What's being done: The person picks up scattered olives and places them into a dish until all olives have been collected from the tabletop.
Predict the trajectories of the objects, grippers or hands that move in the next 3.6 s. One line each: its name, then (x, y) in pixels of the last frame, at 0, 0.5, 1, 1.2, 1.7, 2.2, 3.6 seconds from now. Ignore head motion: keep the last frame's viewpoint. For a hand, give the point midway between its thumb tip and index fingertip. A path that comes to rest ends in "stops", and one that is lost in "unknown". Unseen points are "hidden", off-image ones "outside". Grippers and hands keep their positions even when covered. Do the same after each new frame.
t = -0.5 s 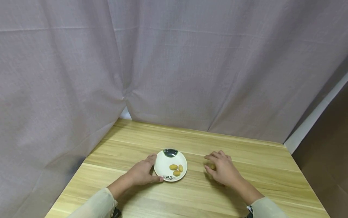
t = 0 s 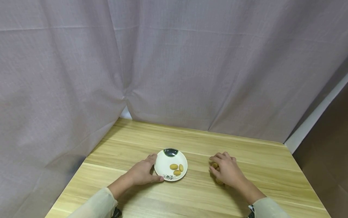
yellow olive: (215, 165) (215, 165) (214, 166) (211, 165) (203, 163) (197, 163) (181, 161)
right hand: (215, 163) (217, 167) (216, 166) (214, 164) (207, 162) (200, 162) (185, 161)

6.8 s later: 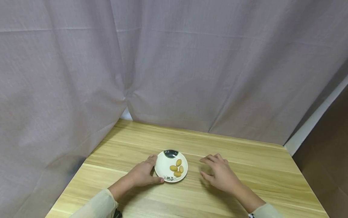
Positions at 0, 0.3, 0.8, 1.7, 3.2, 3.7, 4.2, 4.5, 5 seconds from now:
yellow olive: (220, 172) (220, 172) (220, 172) (220, 172) (207, 166) (199, 165) (193, 165) (191, 165) (187, 165)
right hand: (205, 166) (213, 168) (220, 171) (224, 173) (210, 166) (203, 165) (198, 165) (195, 165) (191, 166)

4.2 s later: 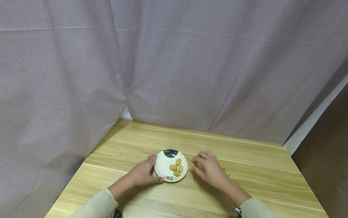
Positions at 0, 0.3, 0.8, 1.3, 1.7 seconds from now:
yellow olive: (193, 164) (190, 165) (186, 165) (182, 165) (177, 163)
right hand: (197, 164) (195, 165) (191, 165) (186, 165) (182, 164)

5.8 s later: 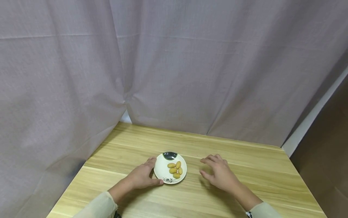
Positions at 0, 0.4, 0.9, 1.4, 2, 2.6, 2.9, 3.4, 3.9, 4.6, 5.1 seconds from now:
yellow olive: hidden hidden (220, 169) (220, 169) (220, 170) (218, 168) (213, 166) (205, 164) (197, 164) (188, 164) (177, 168)

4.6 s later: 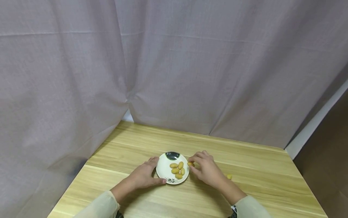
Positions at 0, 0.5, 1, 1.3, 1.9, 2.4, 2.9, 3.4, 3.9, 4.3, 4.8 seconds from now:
yellow olive: (191, 164) (180, 168) (174, 173) (171, 176) stops
right hand: (194, 164) (184, 168) (178, 173) (175, 178) (174, 179) (175, 178) (184, 175) (200, 172) (215, 172) (222, 176) (223, 182)

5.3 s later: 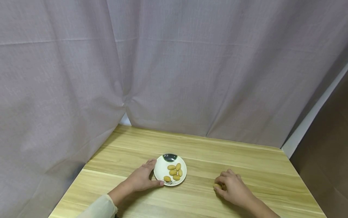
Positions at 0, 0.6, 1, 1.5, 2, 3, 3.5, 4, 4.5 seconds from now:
yellow olive: (217, 186) (212, 181) (204, 176) (195, 172) (187, 170) (172, 171) (166, 173) (163, 174) (163, 175)
right hand: (220, 186) (215, 181) (207, 176) (198, 172) (190, 169) (175, 171) (169, 172) stops

